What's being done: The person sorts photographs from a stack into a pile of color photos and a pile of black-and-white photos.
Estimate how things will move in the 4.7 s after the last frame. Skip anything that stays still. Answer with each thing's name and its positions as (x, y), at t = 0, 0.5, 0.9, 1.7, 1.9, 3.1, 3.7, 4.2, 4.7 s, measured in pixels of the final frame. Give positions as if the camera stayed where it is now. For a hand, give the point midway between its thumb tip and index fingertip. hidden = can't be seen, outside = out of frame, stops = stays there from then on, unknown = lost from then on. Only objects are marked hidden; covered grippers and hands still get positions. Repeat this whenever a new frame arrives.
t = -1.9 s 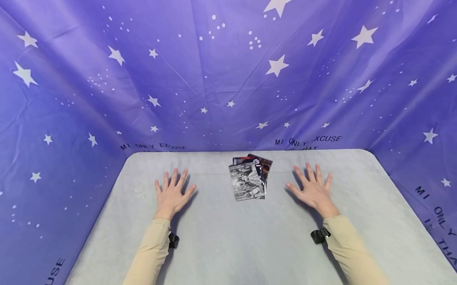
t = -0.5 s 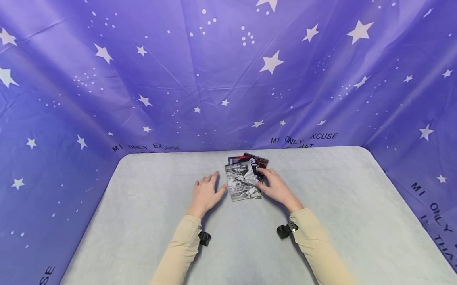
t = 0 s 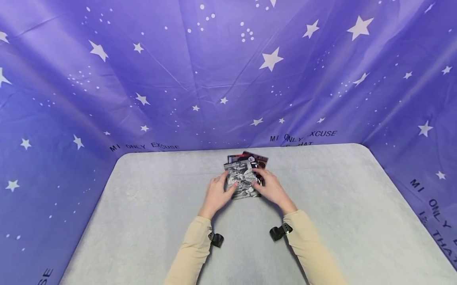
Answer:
black-and-white group photo: (242, 180) (242, 179) (244, 180) (253, 182) (258, 183) (289, 187) (297, 187) stops
left hand: (236, 178) (235, 178) (235, 180) (244, 183) (249, 183) (281, 187) (290, 188) stops
right hand: (256, 176) (257, 179) (257, 180) (266, 181) (270, 180) (303, 186) (313, 186) stops

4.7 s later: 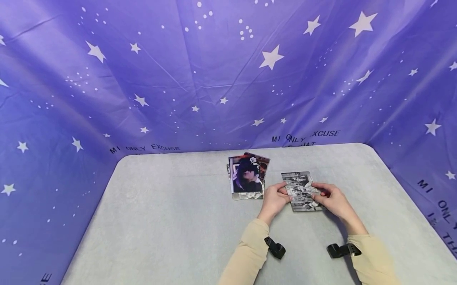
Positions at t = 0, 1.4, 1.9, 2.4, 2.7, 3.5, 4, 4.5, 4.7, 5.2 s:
purple color portrait photo: (246, 174) (246, 174) (246, 174) (246, 175) (248, 174) (247, 175) (246, 180) (244, 182) (242, 182) (237, 183)
left hand: (293, 192) (263, 188) (238, 177) (233, 177) (236, 177) (237, 176) (234, 180) (232, 183) (230, 183) (225, 183)
right hand: (317, 191) (303, 183) (282, 182) (266, 182) (264, 179) (265, 179) (262, 183) (259, 182) (256, 181) (252, 181)

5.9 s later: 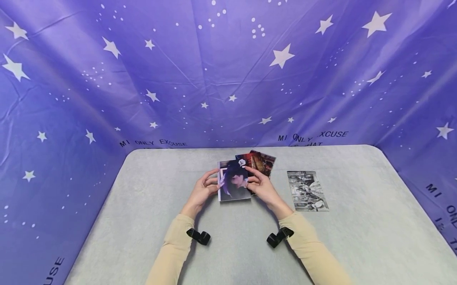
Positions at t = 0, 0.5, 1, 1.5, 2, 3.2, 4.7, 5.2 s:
purple color portrait photo: (234, 180) (227, 181) (219, 183) (211, 188) (200, 192) (195, 193) stops
left hand: (222, 180) (214, 182) (207, 183) (198, 187) (188, 191) (185, 190) (191, 191) (202, 189)
right hand: (249, 177) (242, 179) (234, 181) (225, 186) (215, 190) (210, 191) (244, 183) (261, 180)

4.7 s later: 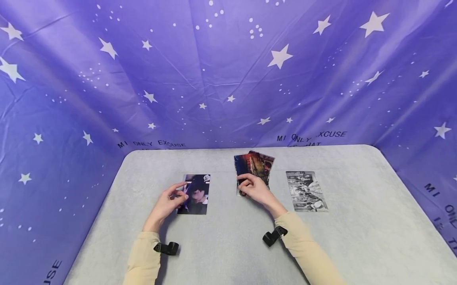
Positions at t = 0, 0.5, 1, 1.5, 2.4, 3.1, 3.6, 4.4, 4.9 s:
red and blue sunset photo: (251, 170) (251, 170) (251, 170) (251, 170) (250, 174) (251, 179) (255, 180) (259, 182) (247, 184)
left hand: (189, 192) (201, 190) (220, 188) (237, 181) (239, 183) (240, 185) (244, 185) (248, 185) (236, 187)
right hand: (243, 184) (260, 181) (271, 177) (273, 177) (272, 179) (269, 183) (272, 183) (275, 185) (263, 186)

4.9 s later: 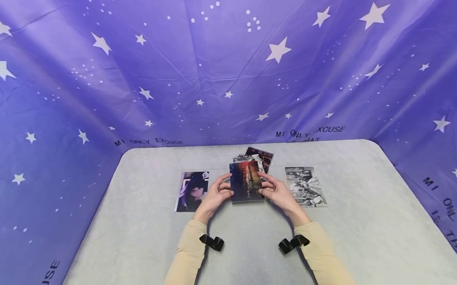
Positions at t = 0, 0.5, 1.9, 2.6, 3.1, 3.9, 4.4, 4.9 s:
red and blue sunset photo: (246, 181) (233, 183) (207, 190) (196, 191) (191, 192) stops
left hand: (235, 185) (222, 187) (195, 194) (184, 195) (179, 195) stops
right hand: (262, 183) (249, 185) (222, 192) (210, 193) (204, 195) (204, 193) (204, 194) (213, 195)

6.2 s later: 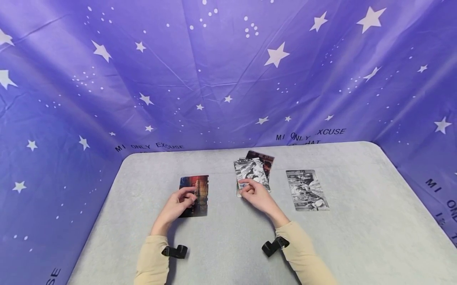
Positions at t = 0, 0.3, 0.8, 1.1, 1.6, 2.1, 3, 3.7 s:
black-and-white photo with a dark curved shape: (251, 177) (251, 177) (251, 177) (251, 177) (252, 178) (250, 178) (249, 185) (254, 189)
left hand: (198, 195) (205, 196) (215, 196) (223, 195) (237, 190) (238, 188) (237, 190) (244, 192)
right hand: (243, 188) (252, 186) (267, 180) (268, 180) (270, 182) (268, 183) (267, 187) (269, 188)

